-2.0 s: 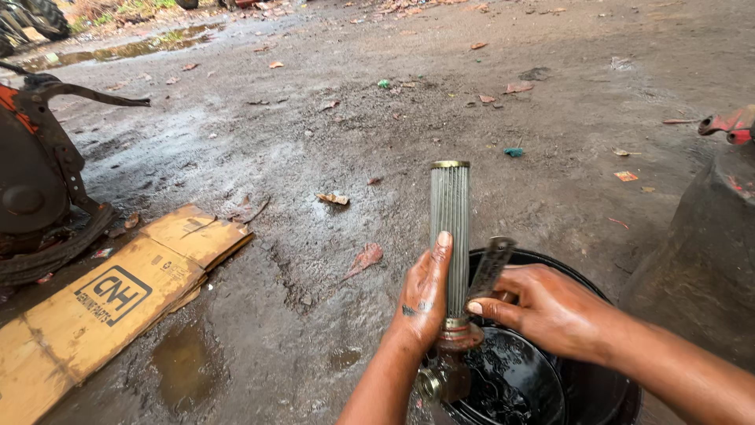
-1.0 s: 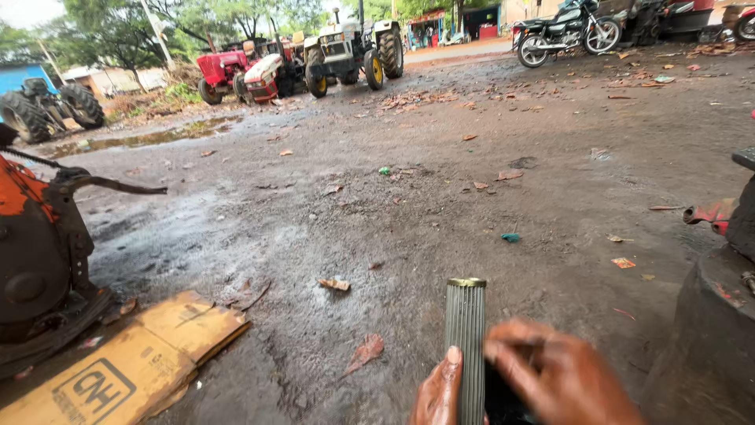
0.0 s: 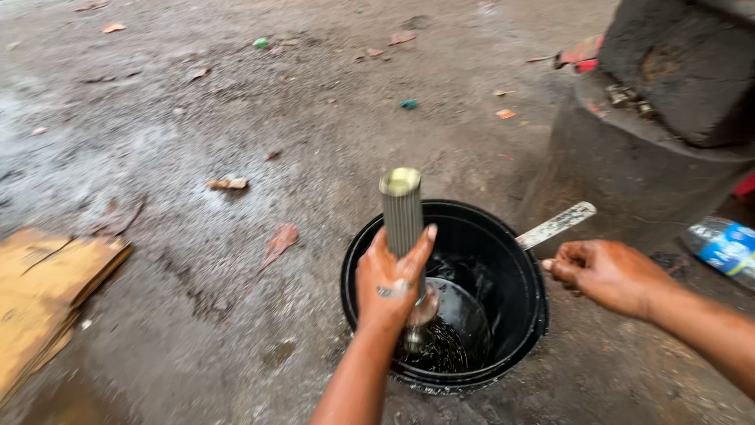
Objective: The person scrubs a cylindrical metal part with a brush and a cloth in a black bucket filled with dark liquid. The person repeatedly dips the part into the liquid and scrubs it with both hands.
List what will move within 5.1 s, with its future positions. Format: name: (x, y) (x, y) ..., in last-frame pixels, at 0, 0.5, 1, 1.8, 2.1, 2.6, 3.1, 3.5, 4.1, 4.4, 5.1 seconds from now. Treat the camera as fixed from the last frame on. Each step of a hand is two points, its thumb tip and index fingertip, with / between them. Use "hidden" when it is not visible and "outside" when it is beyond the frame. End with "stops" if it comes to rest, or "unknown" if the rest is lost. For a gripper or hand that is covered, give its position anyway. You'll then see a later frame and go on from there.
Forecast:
cylindrical pleated metal filter: (407, 242) (432, 292) (428, 291) (412, 283) (413, 279) (420, 270) (430, 281) (431, 265) (402, 273) (407, 284) (414, 302)
dark grey scrubbing cloth: hidden hidden hidden hidden hidden hidden (461, 246) (413, 279) (426, 259) (416, 267) (452, 255)
left hand: (438, 233)/(413, 239) (444, 304)/(417, 272) (448, 302)/(426, 272) (434, 290)/(409, 283) (430, 290)/(392, 274) (432, 287)/(401, 282) (433, 295)/(412, 280) (433, 295)/(423, 289) (424, 277)/(391, 267) (398, 271)/(392, 272) (415, 268)/(382, 276)
right hand: (544, 263)/(567, 283) (500, 363)/(493, 360) (492, 378)/(493, 368) (448, 327)/(454, 325) (452, 378)/(453, 375) (462, 395)/(453, 391) (455, 264)/(447, 233) (419, 290)/(409, 264) (428, 250)/(421, 251) (423, 267)/(423, 259) (448, 219)/(442, 229)

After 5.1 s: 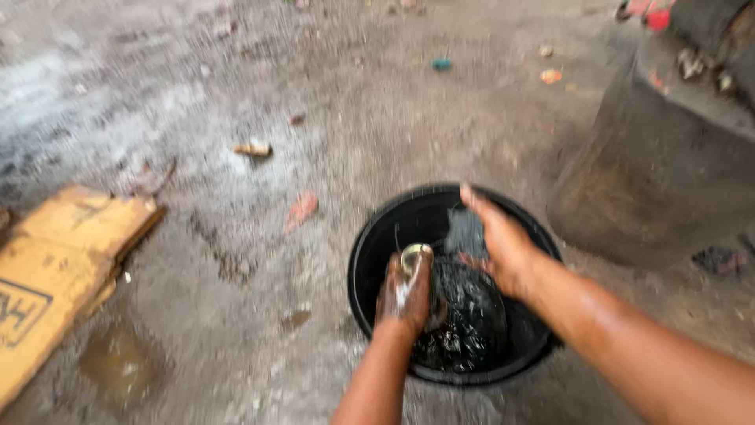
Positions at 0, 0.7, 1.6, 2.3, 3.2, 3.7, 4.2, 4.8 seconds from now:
cylindrical pleated metal filter: (422, 281) (407, 243) (418, 251) (420, 270) (414, 265) (418, 259) (410, 250) (415, 260)
dark grey scrubbing cloth: (467, 234) (418, 202) hidden (454, 265) (449, 258) (445, 253) hidden hidden
left hand: (425, 247)/(392, 250) (414, 257)/(398, 215) (415, 245)/(396, 211) (426, 251)/(387, 227) (425, 250)/(393, 241) (427, 245)/(395, 240) (421, 231)/(391, 239) (425, 237)/(395, 243)
right hand: (465, 195)/(458, 205) (412, 207)/(421, 193) (436, 258)/(433, 258) (474, 306)/(463, 293) (483, 317)/(490, 303) (445, 296)/(438, 282) (419, 276)/(417, 257) (474, 300)/(474, 292)

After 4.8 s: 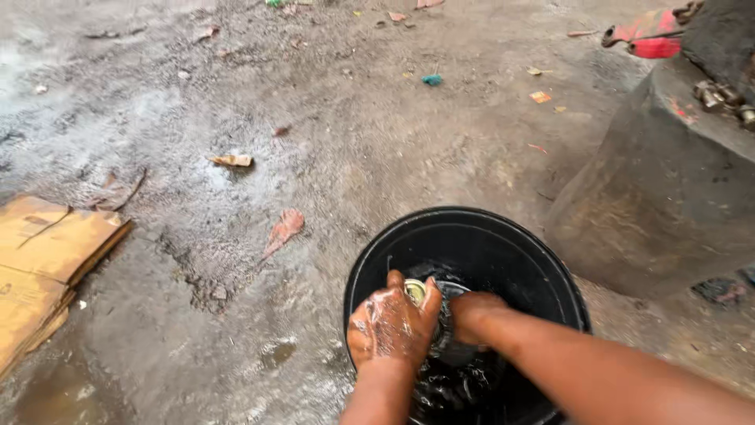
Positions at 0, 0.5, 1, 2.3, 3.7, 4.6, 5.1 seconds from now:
cylindrical pleated metal filter: (420, 303) (421, 302) (421, 301) (456, 273) (483, 236) (424, 338) (437, 297)
dark grey scrubbing cloth: hidden hidden hidden (464, 227) (485, 285) (448, 297) (453, 295)
left hand: (432, 280)/(396, 282) (433, 278)/(396, 283) (436, 279)/(396, 272) (472, 320)/(438, 288) (452, 289)/(410, 269) (405, 292)/(374, 274) (455, 269)/(412, 260)
right hand: (474, 339)/(472, 330) (478, 355)/(478, 349) (479, 406)/(459, 384) (425, 209)/(426, 251) (470, 241)/(462, 256) (433, 320)/(426, 299) (426, 330)/(440, 253)

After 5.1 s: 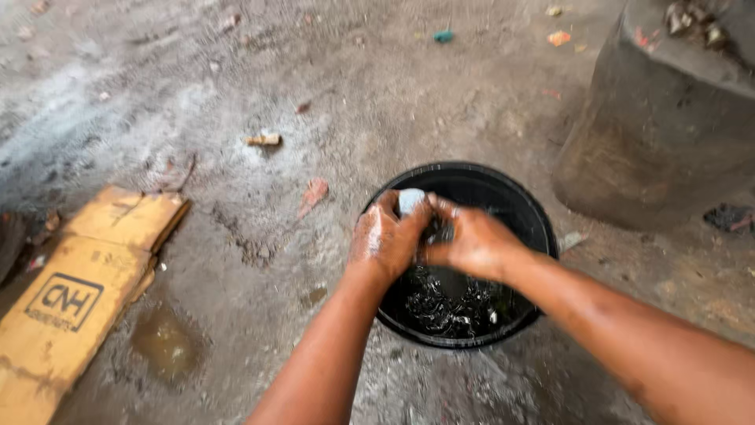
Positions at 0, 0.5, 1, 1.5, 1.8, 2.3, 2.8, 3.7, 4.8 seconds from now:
cylindrical pleated metal filter: (422, 230) (443, 240) (414, 247) (408, 247) (408, 247) (410, 240) (405, 235) (412, 226) (413, 229)
dark grey scrubbing cloth: (439, 229) (454, 219) (445, 245) (447, 249) (447, 252) (449, 255) (409, 212) (430, 188) (435, 222)
left hand: (428, 202)/(400, 202) (399, 216)/(386, 219) (415, 245)/(392, 221) (419, 253)/(394, 225) (422, 255)/(397, 230) (419, 245)/(393, 222) (423, 244)/(389, 230) (423, 243)/(392, 211) (418, 235)/(386, 204)
right hand: (415, 258)/(428, 196) (432, 233)/(445, 212) (429, 268)/(431, 204) (487, 297)/(489, 288) (492, 324)/(494, 314) (444, 272)/(453, 275) (397, 229)/(402, 208) (420, 195)/(432, 204) (428, 224)/(425, 213)

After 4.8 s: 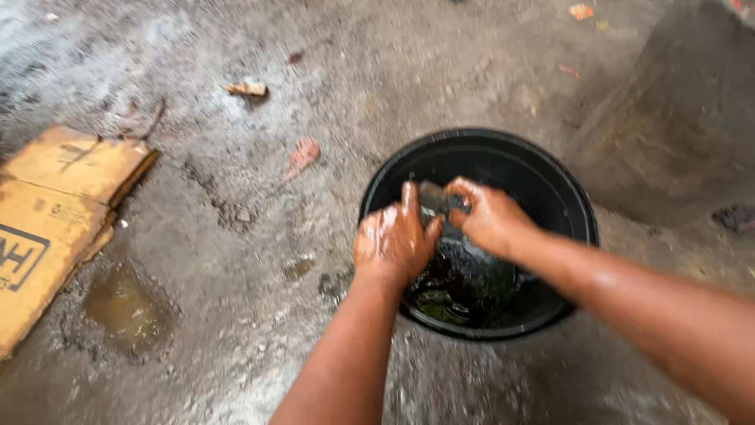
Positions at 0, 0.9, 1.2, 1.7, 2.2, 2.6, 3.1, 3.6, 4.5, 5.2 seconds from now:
cylindrical pleated metal filter: (434, 210) (411, 212) (411, 204) (410, 205) (416, 216) (417, 206) (415, 199) (415, 201) (427, 215) (424, 213)
dark grey scrubbing cloth: (455, 205) (440, 217) (434, 196) (437, 206) (434, 195) (440, 191) (439, 186) (444, 200) (438, 189) hidden
left hand: (440, 217)/(405, 180) (426, 210)/(392, 186) (426, 212)/(393, 167) (431, 201)/(392, 184) (434, 212)/(400, 191) (435, 202)/(405, 186) (430, 201)/(401, 188) (431, 203)/(402, 186) (442, 226)/(415, 199) (438, 219)/(407, 186)
right hand: (448, 207)/(445, 194) (441, 226)/(443, 202) (431, 196)/(435, 192) (432, 216)/(434, 201) (433, 204)/(435, 191) (440, 200)/(438, 192) (436, 199)/(436, 194) (441, 209)/(442, 202) (436, 197)/(434, 186) (571, 154)/(569, 165)

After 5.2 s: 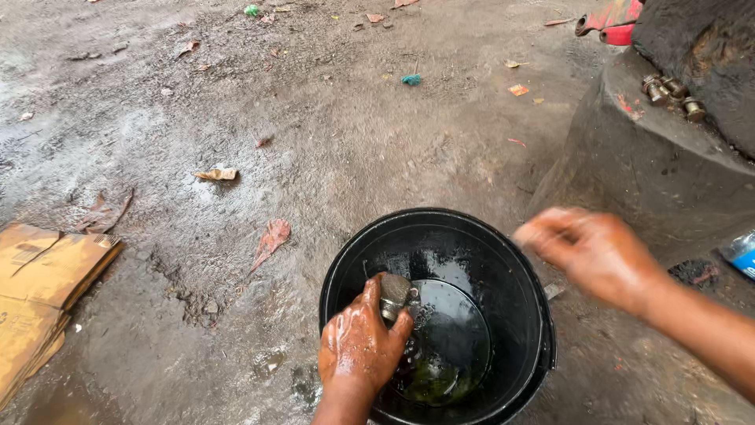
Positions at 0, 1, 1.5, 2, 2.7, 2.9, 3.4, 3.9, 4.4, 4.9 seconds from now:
flat metal scraper blade: (552, 290) (553, 231) (382, 290) (385, 289) (401, 294) (375, 284) (408, 295) (390, 296) (386, 291) (381, 289)
left hand: (407, 314)/(375, 279) (407, 316)/(386, 280) (404, 311)/(378, 290) (396, 312)/(371, 289) (406, 315)/(377, 289) (403, 315)/(380, 289) (410, 315)/(384, 288) (405, 316)/(379, 290) stops
right hand: (525, 243)/(526, 250) (552, 229)/(561, 223) (403, 310)/(383, 270) (404, 322)/(381, 268) (425, 328)/(406, 272) (401, 314)/(384, 258) (436, 325)/(407, 272) (425, 332)/(399, 273) (412, 324)/(386, 270) (412, 322)/(392, 273)

